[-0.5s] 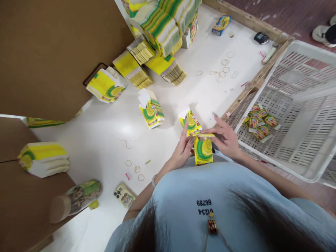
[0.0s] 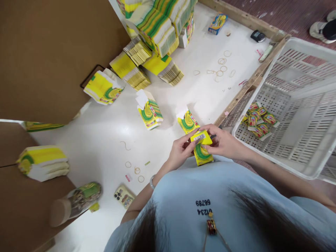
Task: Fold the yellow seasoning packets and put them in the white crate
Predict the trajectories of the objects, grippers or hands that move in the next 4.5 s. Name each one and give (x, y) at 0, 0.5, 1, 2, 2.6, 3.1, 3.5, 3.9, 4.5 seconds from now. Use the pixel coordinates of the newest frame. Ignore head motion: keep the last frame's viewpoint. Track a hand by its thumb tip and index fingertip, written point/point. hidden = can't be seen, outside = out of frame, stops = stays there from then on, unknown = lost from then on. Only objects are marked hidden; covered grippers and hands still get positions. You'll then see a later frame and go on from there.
yellow and green seasoning packet box: (202, 148) (253, 121) hidden hidden hidden hidden hidden hidden hidden
yellow and green seasoning packet box: (188, 122) (188, 122) (191, 113) (196, 128) (200, 148) (199, 147) (201, 146) hidden hidden
yellow and green seasoning packet box: hidden hidden (186, 121) (186, 121) (186, 121) (186, 121) (186, 121) (186, 121) (180, 124)
left hand: (197, 141)/(199, 131) (183, 110)/(174, 99) (176, 105)/(178, 106) (190, 135)/(195, 130) (191, 139)/(194, 135) (193, 138)/(194, 127) (189, 134)/(195, 124) (176, 105)/(173, 106) (168, 114)/(169, 124)
right hand: (203, 148)/(197, 133) (250, 113)/(249, 108) (186, 121)/(189, 103) (199, 120)/(198, 112) (202, 133)/(198, 135) (199, 145)/(194, 132) (205, 137)/(197, 133) (253, 107)/(262, 95) (179, 124)/(178, 112)

